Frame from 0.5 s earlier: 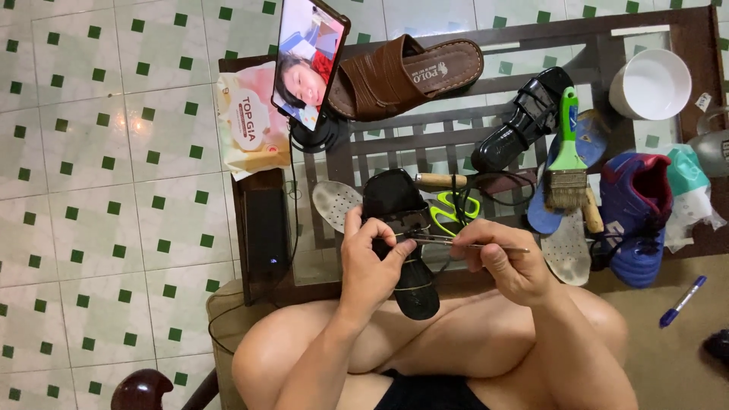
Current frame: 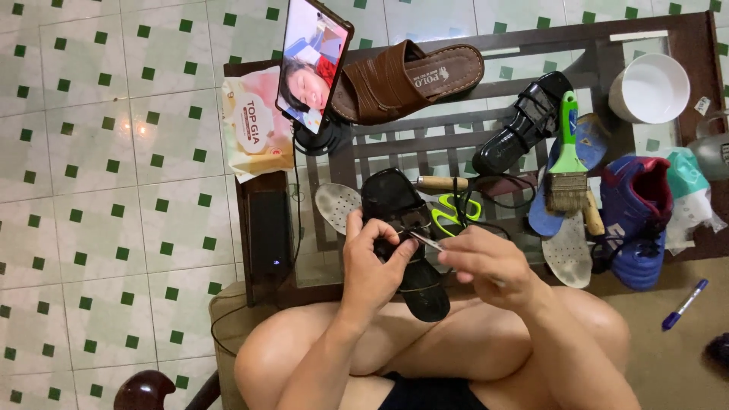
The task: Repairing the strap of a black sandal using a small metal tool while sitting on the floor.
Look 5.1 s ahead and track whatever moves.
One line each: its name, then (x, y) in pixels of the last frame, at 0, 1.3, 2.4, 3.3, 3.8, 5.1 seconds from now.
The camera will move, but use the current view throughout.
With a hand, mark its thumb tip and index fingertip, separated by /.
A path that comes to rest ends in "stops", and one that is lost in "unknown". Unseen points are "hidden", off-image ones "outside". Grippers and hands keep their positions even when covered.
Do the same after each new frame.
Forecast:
thin metal tool: (447, 252) (445, 251) (471, 231) (467, 226) (468, 224) (465, 218)
left hand: (415, 243)/(394, 247) (413, 239)/(397, 246) (406, 245)/(401, 257) (405, 245)/(403, 263) (406, 247)/(406, 264) (423, 245)/(382, 205)
right hand: (462, 276)/(440, 258) (472, 278)/(446, 261) (503, 219)/(472, 223) (504, 202)/(470, 217) (504, 198)/(474, 215) (505, 204)/(477, 211)

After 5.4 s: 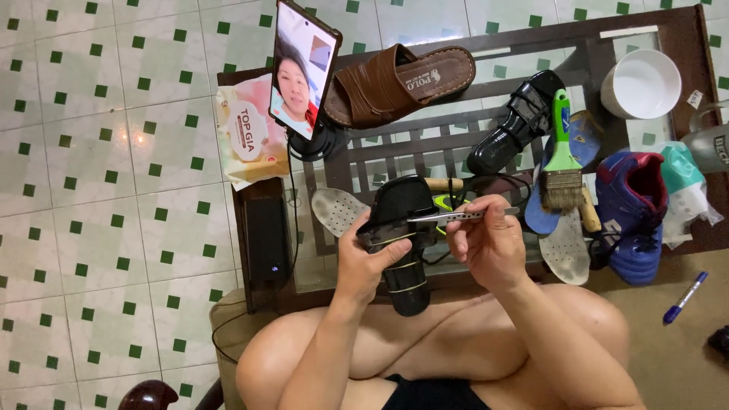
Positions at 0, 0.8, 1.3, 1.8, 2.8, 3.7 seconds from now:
black sandal wrapped with rubber bands: (402, 243) (414, 260) (406, 253) (399, 242) stops
thin metal tool: (460, 216) (485, 193) (561, 173) hidden hidden hidden
left hand: (414, 243)/(391, 210) (425, 252)/(414, 237) (404, 241)/(400, 228) (408, 233)/(389, 218) (394, 226)/(389, 215) (396, 227)/(396, 221)
right hand: (504, 204)/(476, 211) (544, 195)/(508, 193) (613, 170)/(579, 177) (420, 249)/(433, 233) (439, 249)/(446, 219) (420, 238)/(420, 226)

